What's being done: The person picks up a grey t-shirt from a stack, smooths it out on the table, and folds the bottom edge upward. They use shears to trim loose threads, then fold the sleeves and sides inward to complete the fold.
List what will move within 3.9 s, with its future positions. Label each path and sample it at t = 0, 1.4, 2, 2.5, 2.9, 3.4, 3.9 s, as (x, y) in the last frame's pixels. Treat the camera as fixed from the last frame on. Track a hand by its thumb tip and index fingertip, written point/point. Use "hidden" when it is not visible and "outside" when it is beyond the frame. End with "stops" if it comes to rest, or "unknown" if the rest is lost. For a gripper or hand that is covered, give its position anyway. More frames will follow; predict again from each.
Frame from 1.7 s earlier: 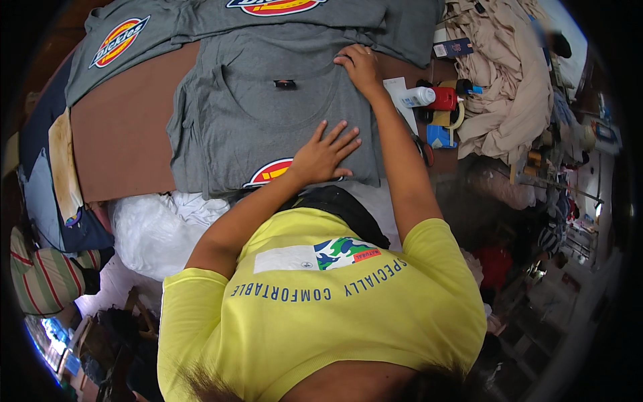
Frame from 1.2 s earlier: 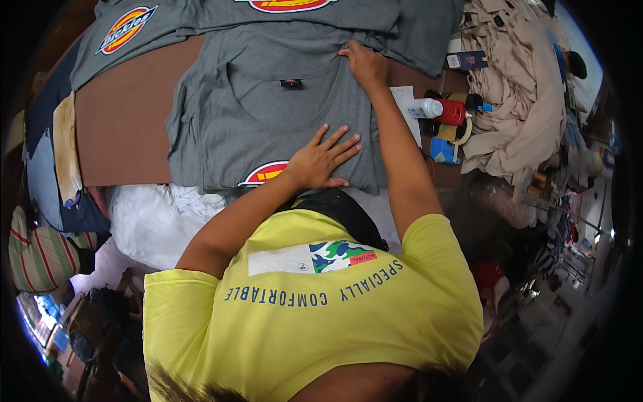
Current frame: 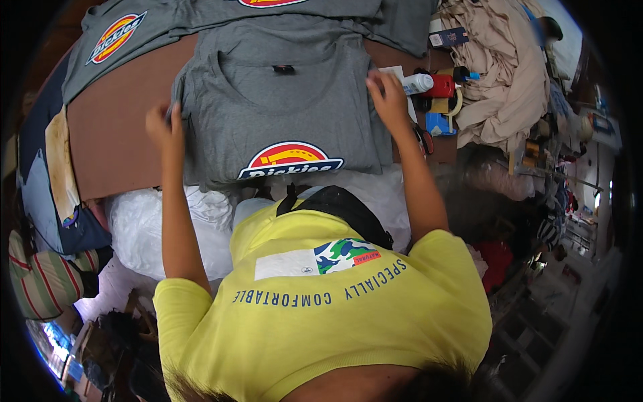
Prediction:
left hand: (181, 103)/(170, 104) (185, 191)/(180, 185) (246, 126)/(236, 99) (224, 69)/(222, 53) (219, 59)/(195, 70) (218, 53)/(198, 61) (225, 58)/(205, 62)
right hand: (369, 84)/(373, 76) (379, 181)/(380, 176) (308, 151)/(312, 119) (334, 84)/(340, 60) (336, 84)/(340, 61) (342, 74)/(347, 54) (340, 57)/(350, 54)

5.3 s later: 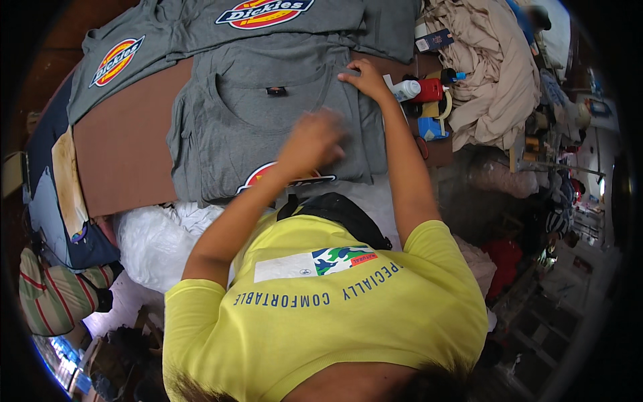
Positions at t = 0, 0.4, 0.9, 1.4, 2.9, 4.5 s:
right hand: (340, 71)/(350, 68) (340, 58)/(342, 59) (330, 68)/(337, 62) (320, 67)/(331, 62) (350, 79)/(354, 79) (376, 37)/(342, 49)

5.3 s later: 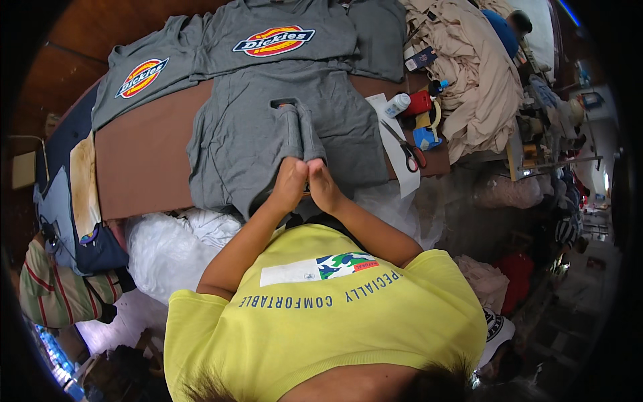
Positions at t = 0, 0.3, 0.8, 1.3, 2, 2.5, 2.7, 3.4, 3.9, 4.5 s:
grey Dickies logo tank top: (286, 156) (291, 161) (300, 209) (295, 158) (293, 136) (287, 141) (287, 137) (303, 201) (290, 138) (289, 143)
left hand: (299, 158)/(308, 164) (304, 194)/(311, 147) (103, 174)/(116, 129) unknown
right hand: (313, 165)/(300, 177) (320, 188)/(295, 190) (505, 122)/(476, 122) unknown

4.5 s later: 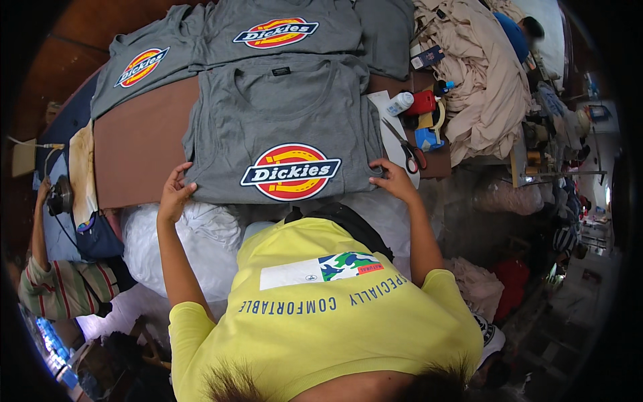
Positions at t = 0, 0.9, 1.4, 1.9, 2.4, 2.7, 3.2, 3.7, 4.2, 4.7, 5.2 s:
grey Dickies logo tank top: (285, 139) (281, 120) (267, 29) (289, 141) (286, 138) (289, 144) (289, 145) (289, 144) stops
left hand: (198, 186)/(193, 167) (92, 101)/(98, 67) (95, 80)/(95, 62) (201, 211)/(188, 196) (259, 150)/(254, 126) (247, 109)/(241, 85) (227, 71)/(218, 73) (224, 77)/(220, 69) (225, 134)/(212, 117) (202, 200)/(203, 206) (200, 201)/(196, 203)
right hand: (370, 183)/(375, 164) (472, 63)/(458, 33) (455, 39)/(456, 24) (383, 186)/(389, 174) (293, 158)/(290, 133) (319, 102)/(324, 79) (327, 67)/(328, 56) (330, 73)/(331, 59) (354, 120)/(359, 103) (377, 177)/(386, 174) (378, 179)/(385, 182)

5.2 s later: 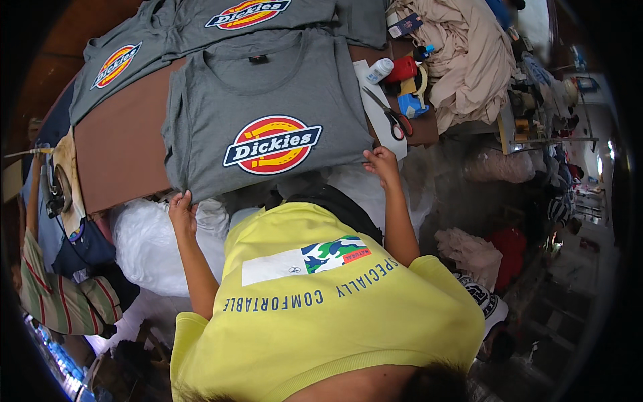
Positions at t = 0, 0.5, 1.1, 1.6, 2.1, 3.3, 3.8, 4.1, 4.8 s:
grey Dickies logo tank top: (269, 119) (271, 114) (181, 104) (97, 31) (120, 62) stops
inside-out grey tank top: (259, 115) (259, 115) (259, 115) (259, 115) (264, 116) (260, 138) (255, 72) (249, 76) (253, 96)
left hand: (185, 191)/(181, 193) (184, 173)/(179, 182) (49, 134)/(52, 125) (27, 110)/(30, 106) (170, 130)/(165, 126) (73, 158)/(73, 153) (191, 96)/(181, 82) (192, 153)/(188, 138) (238, 164)/(236, 142)
right hand: (365, 150)/(372, 153) (362, 136)/(370, 131) outside outside (326, 76)/(333, 65) (444, 74)/(447, 64) (324, 77)/(326, 64) (337, 125)/(336, 110) (309, 162)/(302, 140)

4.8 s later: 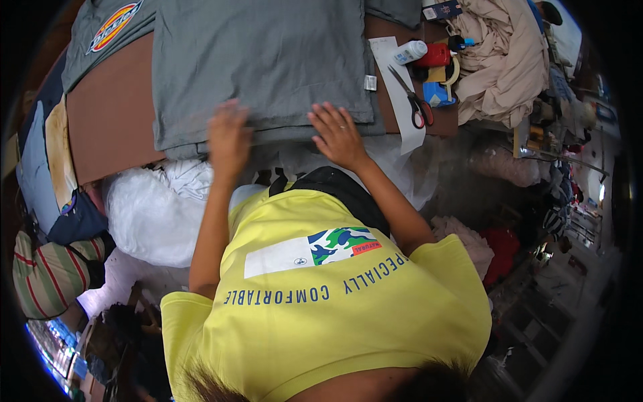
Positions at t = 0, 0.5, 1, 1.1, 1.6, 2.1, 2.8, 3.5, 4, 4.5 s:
inside-out grey tank top: (263, 58) (256, 64) (253, 62) (253, 61) (250, 37) (248, 32) (264, 31) (262, 38) (256, 31) (252, 25)
left hand: (241, 135)/(240, 111) (198, 150)/(177, 132) (157, 146)/(155, 135) (156, 145)/(154, 136) (154, 112)/(147, 108) (223, 111)/(209, 89) (228, 87)/(225, 78) (239, 110)/(237, 97) (261, 111)/(262, 100) (274, 94)/(272, 87)
right hand: (320, 138)/(315, 114) (362, 132)/(366, 112) (374, 119)/(369, 110) (373, 117)/(371, 110) (366, 77)/(368, 65) (295, 105)/(298, 77) (377, 79)/(377, 67) (363, 127)/(357, 119) (325, 121)/(331, 99) (312, 114)/(322, 89)

